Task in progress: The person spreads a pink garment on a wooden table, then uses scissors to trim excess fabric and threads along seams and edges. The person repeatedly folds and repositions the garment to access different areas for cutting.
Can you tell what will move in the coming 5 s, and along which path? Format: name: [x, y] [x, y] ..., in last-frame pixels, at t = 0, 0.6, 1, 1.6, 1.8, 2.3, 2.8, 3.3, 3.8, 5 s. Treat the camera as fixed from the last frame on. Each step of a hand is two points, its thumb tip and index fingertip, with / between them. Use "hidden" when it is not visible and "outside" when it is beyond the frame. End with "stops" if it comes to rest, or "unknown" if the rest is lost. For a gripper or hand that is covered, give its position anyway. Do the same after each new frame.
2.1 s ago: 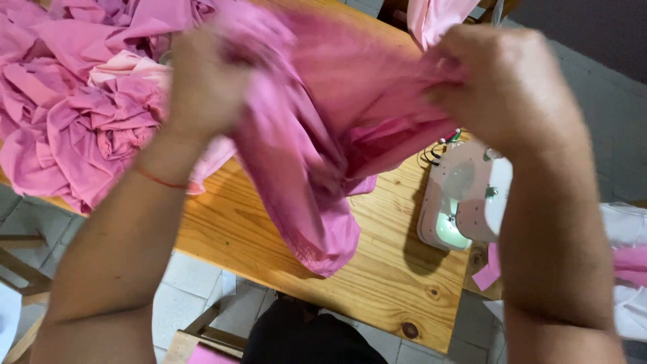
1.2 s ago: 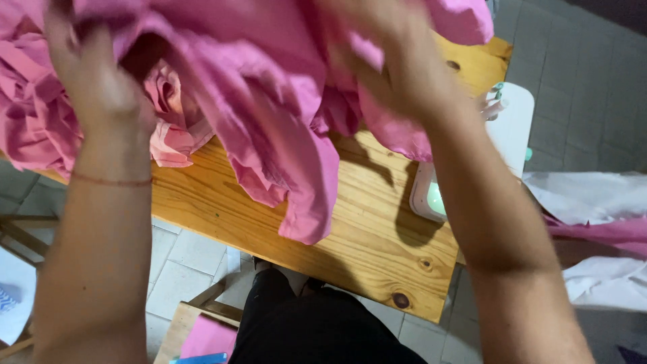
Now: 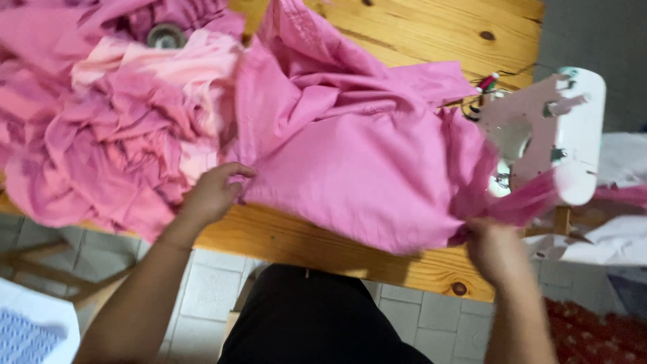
pink short-sleeved garment: [359, 152] [355, 133] [356, 125] stops
bundle of light and dark pink cloths: [131, 131] [138, 137] [111, 110] [72, 87] [3, 27] [63, 23] [65, 97] [86, 142] [105, 156] [12, 84]
left hand: [242, 187]/[256, 175] [204, 187]/[156, 146] [125, 164]/[105, 114] [78, 132]/[83, 120] outside outside [80, 171]/[92, 165] [108, 139]/[124, 126] [124, 160]/[142, 148] [28, 65]/[32, 42]
right hand: [463, 240]/[458, 229] [304, 192]/[289, 167] [211, 110]/[176, 62] [190, 86]/[155, 52] outside [165, 137]/[148, 107] [152, 61]/[175, 60] [158, 154]/[145, 144] [126, 124]/[134, 124] [155, 69]/[164, 76]

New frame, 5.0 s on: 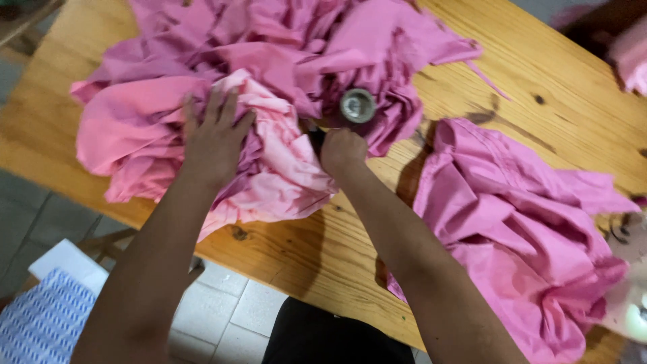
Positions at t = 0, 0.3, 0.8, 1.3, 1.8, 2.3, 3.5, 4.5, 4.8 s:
pink short-sleeved garment: [511, 233] [511, 233] [511, 233] [511, 233] [484, 247] [450, 238] [450, 244] [443, 237] [460, 244]
bundle of light and dark pink cloths: [227, 152] [225, 150] [231, 154] [337, 213] stops
scissors with red and black handles: [315, 140] [377, 174] [519, 255] outside outside outside [580, 356] [555, 347] outside
left hand: [244, 135]/[252, 114] [246, 176]/[261, 140] [235, 171]/[257, 139] [395, 281]/[381, 249] [363, 251]/[362, 264] [362, 255]/[365, 233] [491, 327]/[486, 326] [519, 333]/[513, 310] [540, 352]/[540, 343]
right hand: [335, 143]/[335, 146] [344, 131]/[341, 132] [497, 272]/[517, 262] outside outside [562, 327]/[590, 312] [568, 360]/[579, 357] [531, 332]/[533, 323] [572, 357]/[577, 344]

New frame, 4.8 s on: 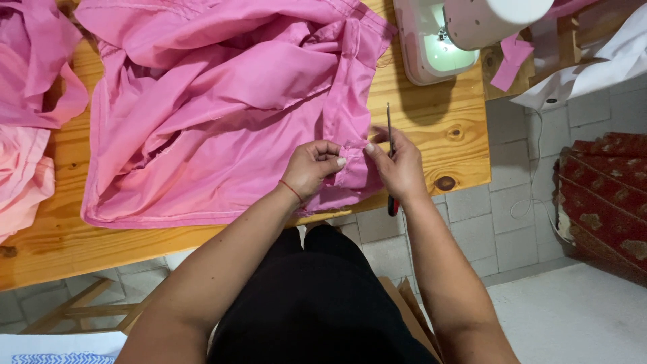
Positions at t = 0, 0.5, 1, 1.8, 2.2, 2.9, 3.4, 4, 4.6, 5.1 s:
scissors with red and black handles: [391, 157] [388, 187] [371, 180] [372, 194] [369, 187] [379, 185] [372, 196] [371, 193] [391, 193] [415, 174]
left hand: [346, 162]/[346, 153] [335, 153]/[338, 151] [338, 158]/[341, 150] [339, 158]/[343, 152] [343, 161]/[348, 155] [345, 162]/[348, 156] [343, 156]/[346, 147] [344, 157]/[348, 146] [349, 158]/[351, 150] [354, 162]/[358, 154]
right hand: [368, 145]/[374, 128] [367, 173]/[362, 182] [347, 163]/[348, 164] [348, 176]/[354, 181] [345, 168]/[348, 176] [351, 153]/[351, 155] [349, 175]/[350, 177] [348, 169]/[350, 174] [393, 143]/[383, 152] [419, 127]/[409, 134]

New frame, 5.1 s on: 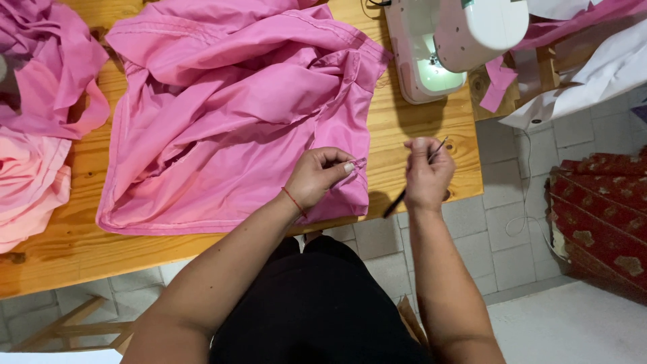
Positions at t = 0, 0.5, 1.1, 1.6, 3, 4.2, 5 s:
pink short-sleeved garment: [240, 117] [273, 107] [266, 113] [275, 110] [264, 114] [253, 108] [261, 107]
scissors with red and black handles: [414, 180] [483, 186] [377, 172] [369, 167] [361, 162] [359, 176] [292, 123]
left hand: [357, 169]/[361, 162] [289, 174]/[292, 154] [243, 119]/[240, 113] [154, 125]/[169, 131] [172, 144]/[176, 142] [196, 134]/[192, 135] [208, 141]/[205, 111]
right hand: [417, 137]/[407, 144] [485, 153]/[481, 155] [343, 164]/[349, 157] [343, 165]/[354, 156] [341, 164]/[350, 160] [321, 171]/[341, 149] [261, 119]/[270, 101]

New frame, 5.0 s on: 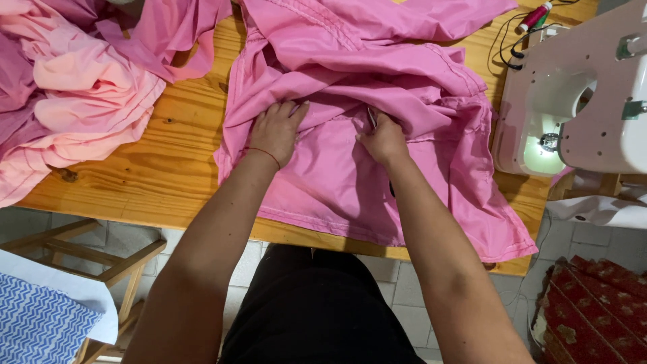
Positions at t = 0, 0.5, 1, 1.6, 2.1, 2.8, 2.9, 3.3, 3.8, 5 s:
pink short-sleeved garment: [359, 121] [360, 122] [362, 120] [362, 121] [361, 120] [363, 119] [362, 117] [363, 115] [361, 113] [297, 137]
scissors with red and black handles: [380, 147] [372, 183] [369, 203] [388, 184] [379, 179] [374, 176] [372, 173] [361, 161] [378, 174] [516, 232]
left hand: [295, 135]/[305, 106] [292, 108]/[291, 105] [328, 124]/[324, 127] [326, 126]/[325, 126] [326, 120]/[321, 123] [325, 122]/[322, 123] [323, 125]/[321, 125] [317, 138]/[313, 141] [318, 151]/[320, 150] [149, 203]/[147, 194]
right hand: [354, 132]/[366, 117] [335, 178]/[325, 149] [360, 190]/[361, 164] [368, 162]/[361, 163] [356, 158]/[352, 162] [353, 152]/[349, 157] [353, 144]/[351, 150] [341, 136]/[343, 124] [351, 153]/[347, 151] [504, 203]/[508, 193]

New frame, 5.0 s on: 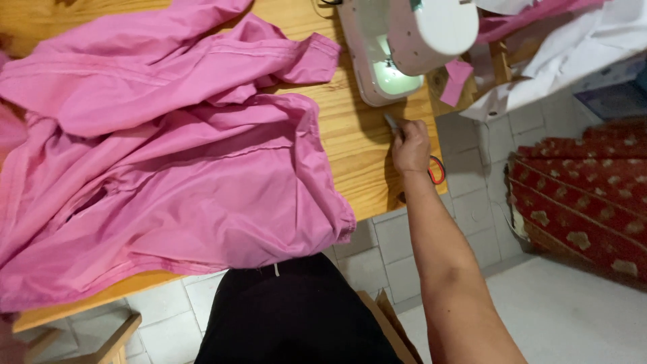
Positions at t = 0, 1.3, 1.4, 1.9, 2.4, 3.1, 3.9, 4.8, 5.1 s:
pink short-sleeved garment: [182, 157] [123, 8] outside [97, 124] [69, 136] [134, 122] [155, 99] [43, 111] [135, 140]
left hand: [34, 296]/[26, 288] outside outside outside outside [27, 239]/[7, 239] outside outside [36, 361]/[16, 337]
right hand: [396, 132]/[396, 121] outside outside [402, 155]/[407, 143] [348, 72]/[354, 106] [338, 152]/[337, 129] [365, 133]/[364, 128] [400, 93]/[405, 80] [378, 142]/[372, 134]

